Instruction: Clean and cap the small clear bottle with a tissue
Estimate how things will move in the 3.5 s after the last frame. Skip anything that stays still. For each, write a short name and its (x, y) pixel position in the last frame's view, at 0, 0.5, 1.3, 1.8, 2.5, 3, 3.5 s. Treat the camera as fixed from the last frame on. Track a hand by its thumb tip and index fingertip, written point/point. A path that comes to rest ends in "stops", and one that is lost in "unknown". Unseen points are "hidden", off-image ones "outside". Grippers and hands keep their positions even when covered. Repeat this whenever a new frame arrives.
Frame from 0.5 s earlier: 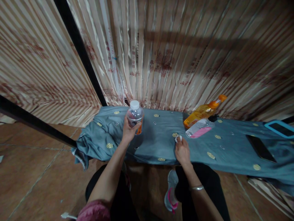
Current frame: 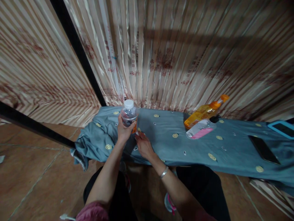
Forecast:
white tissue: (137, 133) (155, 124) (170, 134) (147, 136) (153, 135) (153, 134) (163, 137)
right hand: (132, 141)/(134, 135) (148, 129)/(150, 124) (163, 137)/(166, 133) (147, 135)/(148, 131) (164, 131)/(165, 127) (152, 130)/(152, 128) (158, 130)/(159, 128)

